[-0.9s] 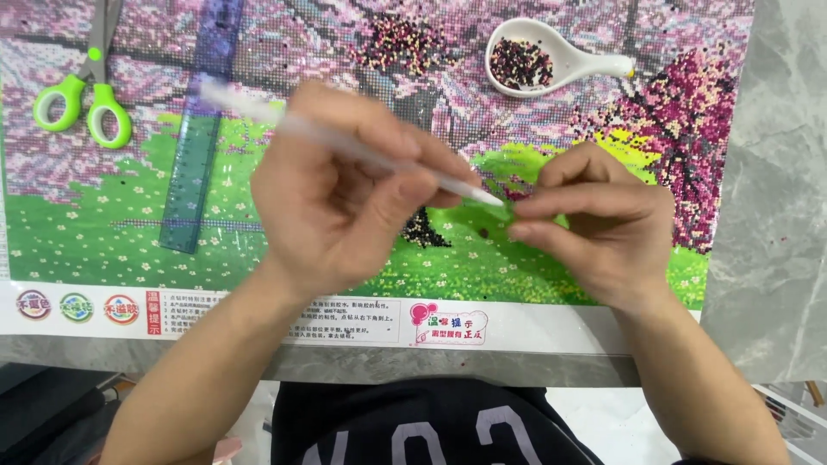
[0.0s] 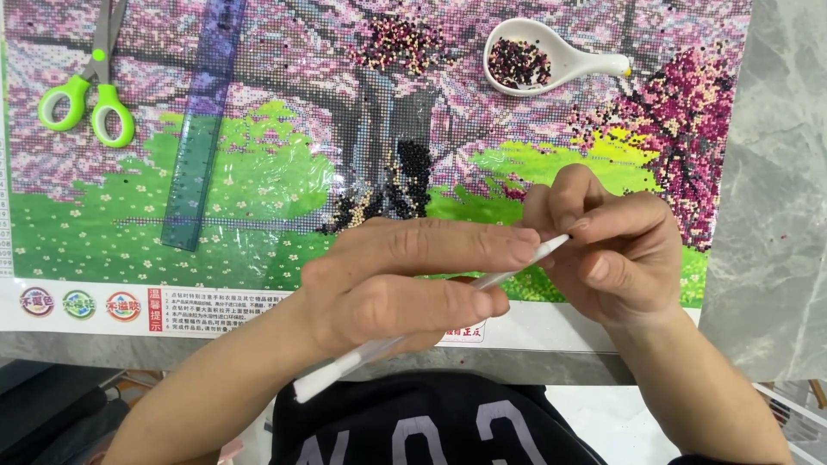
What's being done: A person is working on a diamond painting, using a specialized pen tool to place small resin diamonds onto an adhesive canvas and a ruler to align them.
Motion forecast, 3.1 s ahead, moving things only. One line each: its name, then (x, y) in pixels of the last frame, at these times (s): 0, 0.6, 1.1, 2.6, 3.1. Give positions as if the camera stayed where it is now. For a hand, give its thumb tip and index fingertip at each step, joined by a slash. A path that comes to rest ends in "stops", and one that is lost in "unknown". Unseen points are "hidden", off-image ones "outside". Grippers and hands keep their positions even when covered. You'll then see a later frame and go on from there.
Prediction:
translucent white diamond painting pen: (433, 311) (420, 293) (369, 226) (392, 86) (344, 42)
left hand: (490, 309)/(484, 298) (481, 293)/(494, 282) (452, 233)/(468, 223) (416, 109)/(411, 83) (370, 73)/(354, 37)
right hand: (592, 270)/(581, 232) (593, 284)/(567, 245) (542, 257)/(546, 196) (473, 240)/(480, 229) (471, 242)/(482, 235)

